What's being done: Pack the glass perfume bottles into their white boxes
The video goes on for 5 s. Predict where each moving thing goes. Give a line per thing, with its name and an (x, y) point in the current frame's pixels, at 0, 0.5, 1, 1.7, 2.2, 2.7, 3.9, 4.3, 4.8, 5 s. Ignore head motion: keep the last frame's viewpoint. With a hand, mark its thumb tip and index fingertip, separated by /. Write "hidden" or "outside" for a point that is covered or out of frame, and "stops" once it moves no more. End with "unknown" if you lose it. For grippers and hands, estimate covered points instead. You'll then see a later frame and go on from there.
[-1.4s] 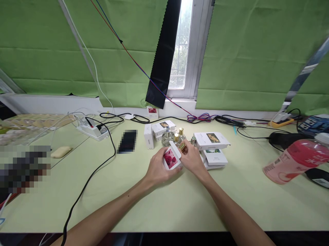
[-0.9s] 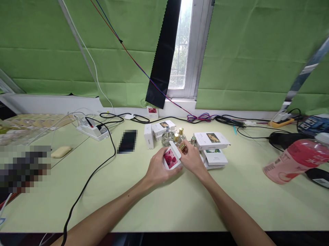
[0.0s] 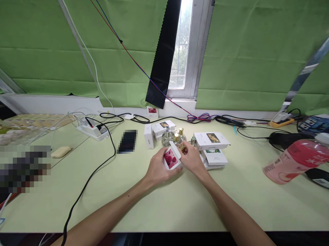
glass perfume bottle with gold cap: (182, 148) (183, 149) (182, 150) hidden hidden hidden (175, 156) stops
right hand: (175, 146)/(181, 152) (175, 147)/(181, 154) (176, 147)/(179, 155) (176, 148)/(179, 158) (176, 149)/(176, 158) (176, 151)/(178, 160) (186, 138)/(182, 143) (187, 139)/(180, 144) (185, 140)/(179, 144) (184, 140)/(179, 144)

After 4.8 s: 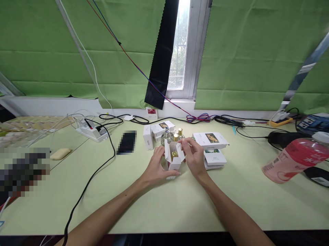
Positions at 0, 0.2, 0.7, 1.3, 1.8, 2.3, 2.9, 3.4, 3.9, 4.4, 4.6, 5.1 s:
white perfume box with pink flower picture: (174, 162) (174, 162) (174, 160) (174, 160) (172, 159) (172, 158) (171, 156) stops
left hand: (181, 172)/(174, 150) (181, 172)/(173, 147) (179, 168)/(173, 146) (174, 160)/(165, 139) (172, 158)/(167, 140) (168, 156)/(171, 145) (163, 152)/(170, 145) (161, 152)/(171, 149) (160, 151)/(168, 151) (157, 149)/(162, 149) (158, 150)/(162, 149) (164, 152)/(161, 149)
right hand: (183, 141)/(178, 145) (183, 141)/(178, 145) (186, 138)/(180, 144) (181, 140)/(176, 137) (181, 140)/(176, 140) (182, 140)/(175, 140) (182, 141)/(177, 141) (182, 142)/(179, 142) (181, 142)/(179, 141) (179, 143)/(174, 142) (178, 143)/(176, 141) (177, 144)/(179, 143)

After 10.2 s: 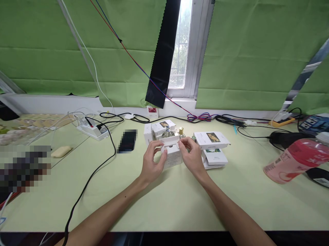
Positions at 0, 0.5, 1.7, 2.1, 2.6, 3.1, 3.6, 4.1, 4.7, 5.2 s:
left hand: (166, 150)/(165, 146) (166, 150)/(165, 146) (163, 149)/(160, 140) (163, 149)/(162, 142) (162, 150)/(165, 148) (162, 150)/(166, 148) (163, 149)/(166, 146) (163, 149)/(166, 146) (164, 151)/(166, 146) (167, 149)/(169, 146)
right hand: (179, 141)/(179, 144) (179, 142)/(179, 145) (178, 142)/(180, 137) (179, 142)/(178, 140) (185, 140)/(179, 138) (182, 139)/(181, 142) (181, 140)/(179, 146) (181, 141)/(180, 146) (181, 141)/(182, 149) (181, 141)/(181, 149)

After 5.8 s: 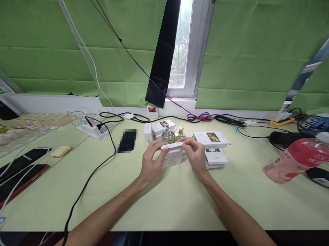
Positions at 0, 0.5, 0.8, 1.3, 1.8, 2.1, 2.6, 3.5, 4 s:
right hand: (183, 144)/(182, 149) (183, 146)/(182, 149) (183, 146)/(183, 150) (182, 146)/(183, 151) (183, 145)/(182, 150) (182, 146)/(182, 149) (182, 145)/(183, 150) (177, 141)/(175, 142) (176, 142)/(174, 143)

